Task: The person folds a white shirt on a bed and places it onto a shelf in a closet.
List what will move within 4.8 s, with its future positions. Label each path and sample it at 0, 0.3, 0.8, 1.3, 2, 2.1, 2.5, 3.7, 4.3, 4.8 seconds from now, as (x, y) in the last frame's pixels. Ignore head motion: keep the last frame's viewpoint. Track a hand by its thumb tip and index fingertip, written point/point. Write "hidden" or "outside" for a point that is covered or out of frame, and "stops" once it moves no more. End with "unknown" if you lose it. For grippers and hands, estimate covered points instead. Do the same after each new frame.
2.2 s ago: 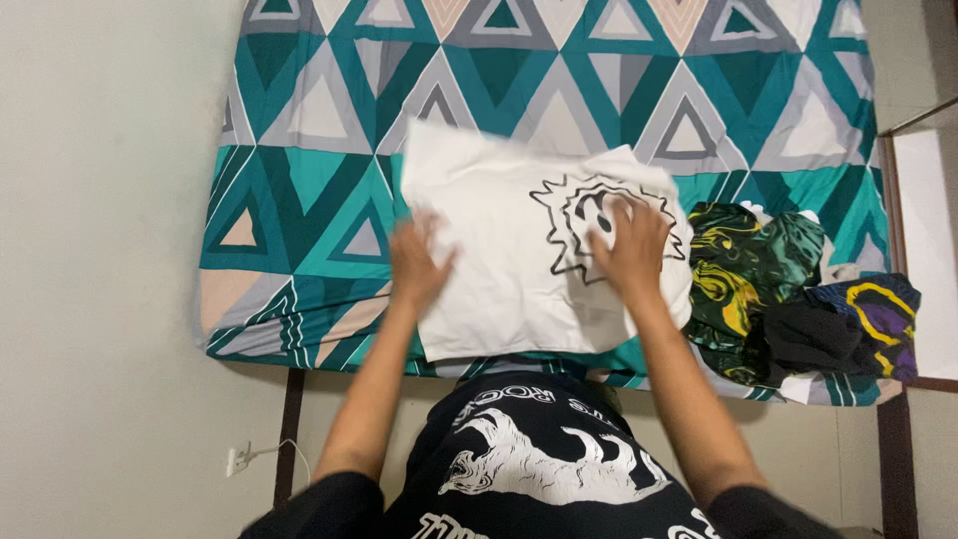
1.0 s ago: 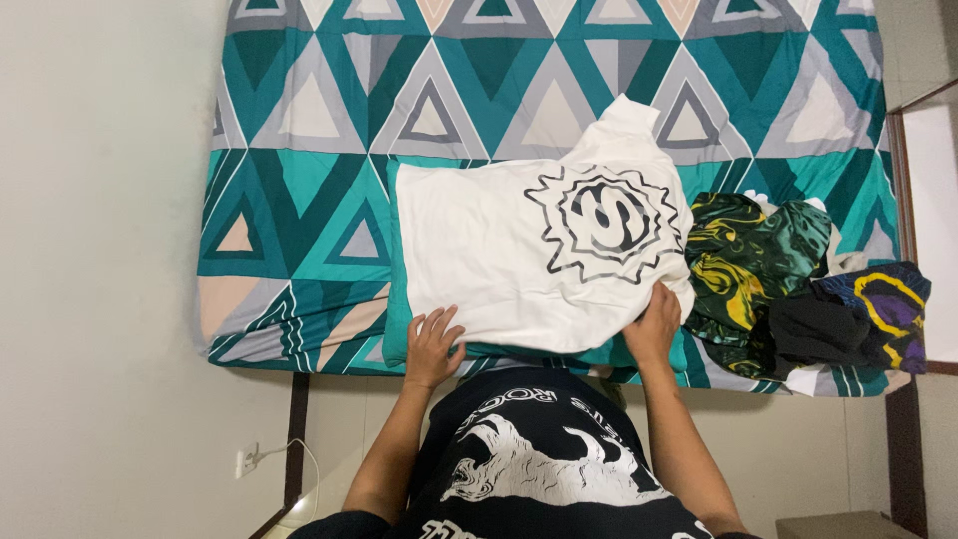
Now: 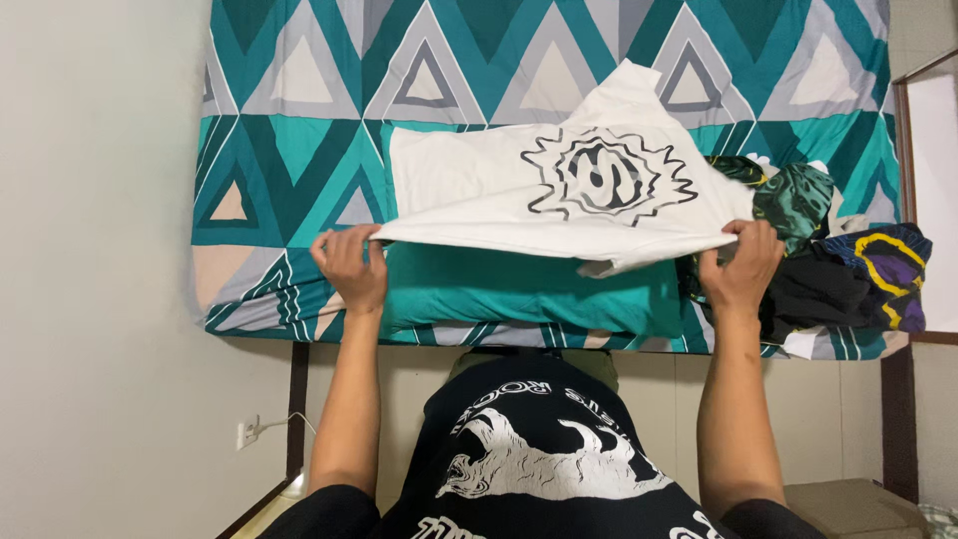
white T-shirt with black sun print: (557, 195) (550, 205) (551, 208) (549, 214) (578, 121) (583, 100) (577, 50) (539, 191) stops
left hand: (374, 232)/(375, 229) (402, 274)/(401, 267) (408, 315)/(408, 305) (417, 327)/(419, 317) (358, 79)/(357, 63) (351, 55)/(349, 38) (310, 55)/(305, 33) (396, 288)/(398, 275) (378, 279)/(384, 280) (391, 281)/(398, 284)
right hand: (711, 243)/(729, 235) (659, 282)/(687, 273) (616, 291)/(626, 270) (714, 307)/(710, 280) (805, 98)/(809, 78) (823, 80)/(827, 57) unknown

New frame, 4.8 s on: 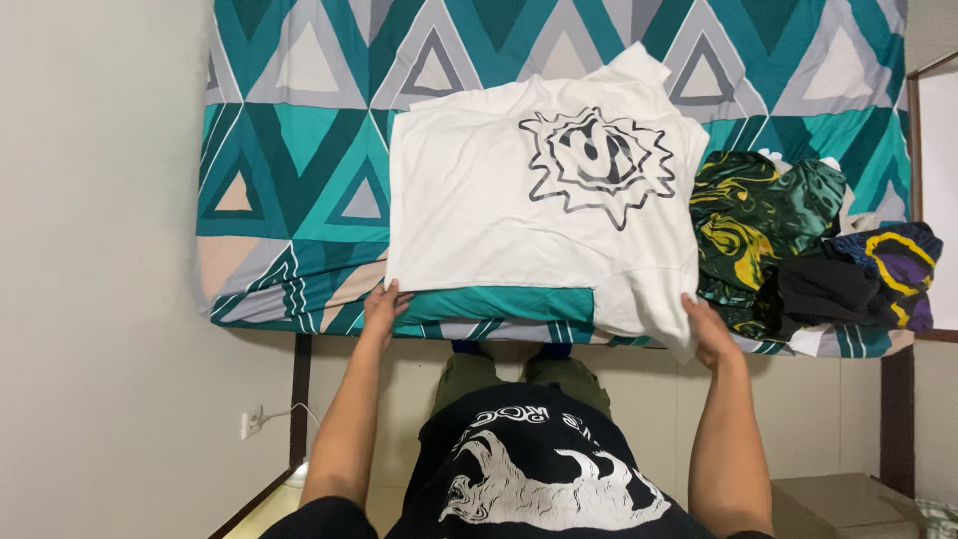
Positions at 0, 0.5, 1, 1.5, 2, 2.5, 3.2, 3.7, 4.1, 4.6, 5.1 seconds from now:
white T-shirt with black sun print: (548, 192) (548, 195) (547, 202) (547, 199) (556, 203) (544, 213) (541, 209) (541, 197) (542, 178) (543, 161) (549, 160)
left hand: (397, 276)/(404, 279) (374, 273)/(380, 274) (380, 279)/(382, 275) (384, 267)/(392, 263) (344, 263)/(354, 250) (387, 296)/(392, 293) (391, 304)/(387, 282) (373, 287)/(371, 279) (366, 255)/(362, 250) (369, 215)/(365, 216) (383, 186)/(379, 186)
right hand: (682, 292)/(682, 299) (710, 297)/(702, 298) (690, 306)/(678, 306) (676, 293)/(675, 287) (744, 296)/(735, 274) (665, 333)/(658, 332) (671, 346)/(674, 339) (727, 332)/(728, 286) (750, 278)/(755, 249) (740, 190)/(743, 184) (711, 125)/(706, 125)

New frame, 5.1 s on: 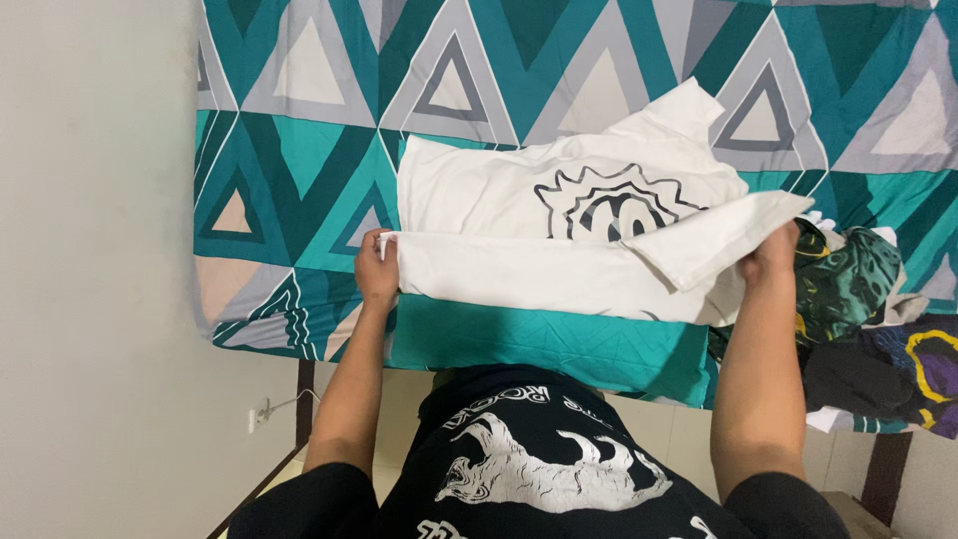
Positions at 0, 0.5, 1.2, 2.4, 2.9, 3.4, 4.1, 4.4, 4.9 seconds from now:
white T-shirt with black sun print: (575, 225) (574, 225) (573, 224) (603, 230) (569, 263) (564, 257) stops
left hand: (392, 238)/(387, 234) (388, 286)/(398, 285) (382, 286)/(380, 278) (323, 268)/(325, 262) (380, 357)/(378, 349) (392, 352)/(386, 345) (410, 347)/(383, 317) (446, 363)/(446, 333) (503, 330)/(494, 307)
right hand: (763, 202)/(758, 199) (748, 288)/(757, 297) (762, 314)/(745, 310) (860, 312)/(876, 302) (742, 386)/(748, 391) (726, 373)/(733, 375) (709, 367)/(733, 361) (695, 371)/(717, 350) (699, 375)/(723, 346)

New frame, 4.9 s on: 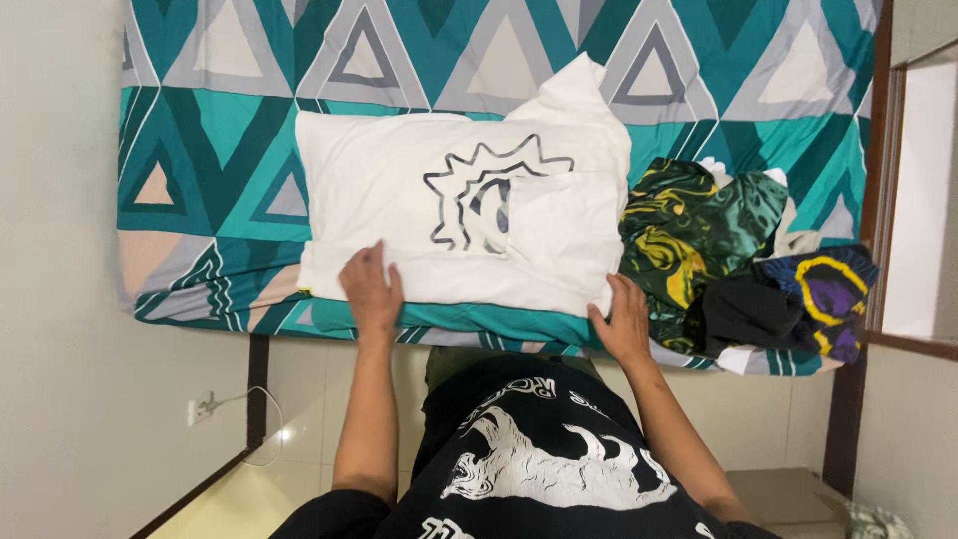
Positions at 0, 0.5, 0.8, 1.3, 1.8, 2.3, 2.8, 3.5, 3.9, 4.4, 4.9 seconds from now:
white T-shirt with black sun print: (467, 207) (469, 204) (466, 208) (468, 207) (472, 210) (468, 212) (465, 213) (465, 209) (458, 212) (445, 212) (436, 206)
left hand: (393, 267)/(381, 243) (521, 196)/(509, 196) (521, 186)/(510, 182) (524, 211)/(526, 199) (515, 271)/(521, 265) (506, 303)/(515, 297) (476, 305)/(489, 292) (331, 266)/(327, 239) (329, 267)/(320, 236) (333, 266)/(335, 239) (356, 258)/(352, 244)
right hand: (592, 306)/(611, 275) (604, 219)/(626, 191) (607, 201)/(616, 182) (626, 230)/(634, 211) (623, 285)/(616, 272) (613, 297)/(608, 290) (607, 291)/(611, 280) (601, 270)/(611, 258) (599, 280)/(616, 270) (498, 272)/(501, 246) (453, 257)/(456, 247)

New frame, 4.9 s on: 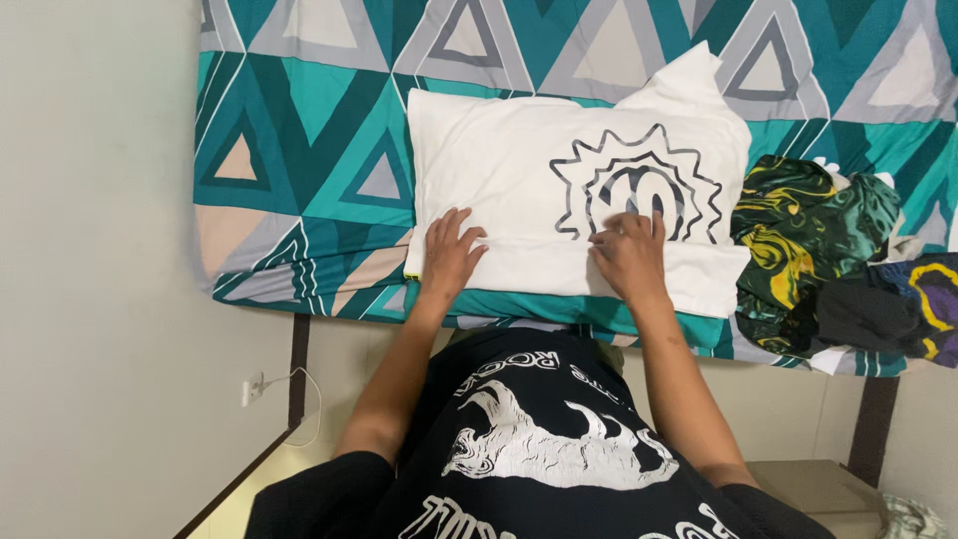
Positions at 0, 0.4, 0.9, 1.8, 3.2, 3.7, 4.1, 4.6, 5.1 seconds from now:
white T-shirt with black sun print: (578, 199) (579, 195) (579, 192) (578, 190) (599, 207) (598, 206) (603, 207) (612, 204) (616, 200)
left hand: (484, 248)/(482, 233) (447, 247)/(433, 236) (427, 241)/(423, 240) (420, 224)/(416, 216) (640, 291)/(627, 279) (632, 292)/(623, 281) (628, 296)/(619, 284) (643, 289)/(629, 270) (685, 273)/(685, 232)
right hand: (594, 252)/(596, 242) (634, 251)/(635, 246) (675, 264)/(680, 253) (680, 248)/(689, 236) (724, 315)/(721, 297) (729, 313)/(725, 300) (735, 319)/(730, 305) (753, 294)/(739, 278) (684, 272)/(702, 233)

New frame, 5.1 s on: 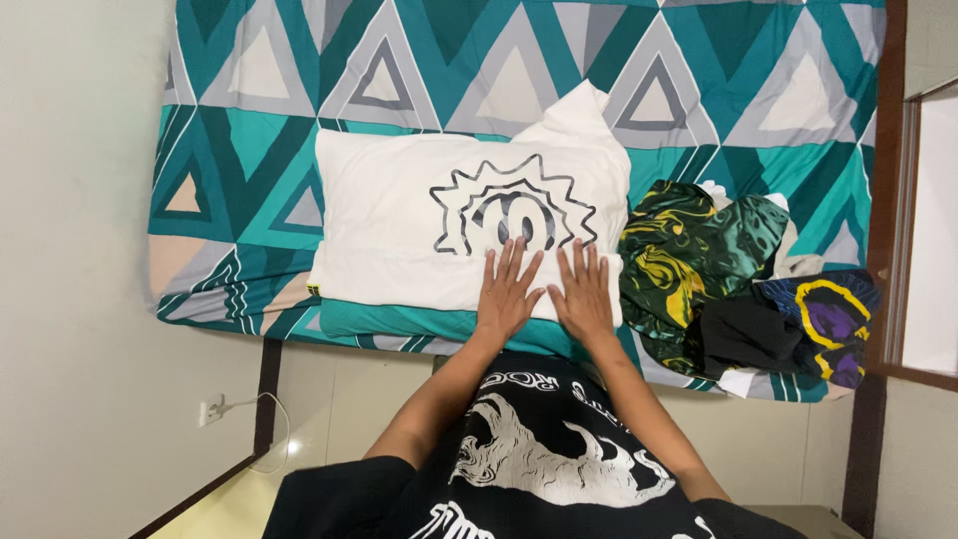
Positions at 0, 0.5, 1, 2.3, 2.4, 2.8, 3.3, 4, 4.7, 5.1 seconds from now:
white T-shirt with black sun print: (473, 219) (473, 219) (475, 218) (477, 218) (474, 217) (463, 218) (459, 212) (460, 210) (453, 205) (453, 205)
left hand: (545, 286)/(540, 246) (516, 275)/(492, 236) (514, 277)/(506, 261) (360, 263)/(358, 253) (348, 263)/(344, 252) (321, 251)/(318, 253) (325, 245)/(329, 248) (308, 247)/(311, 248) (334, 235)/(317, 210) (412, 258)/(411, 224)
right hand: (548, 286)/(560, 248) (596, 274)/(618, 251) (613, 269)/(615, 265) (611, 262)/(613, 258) (611, 263)/(610, 263) (611, 265)/(611, 265) (593, 259)/(598, 238) (602, 260)/(608, 254) (544, 233)/(548, 206) (518, 243)/(537, 212)

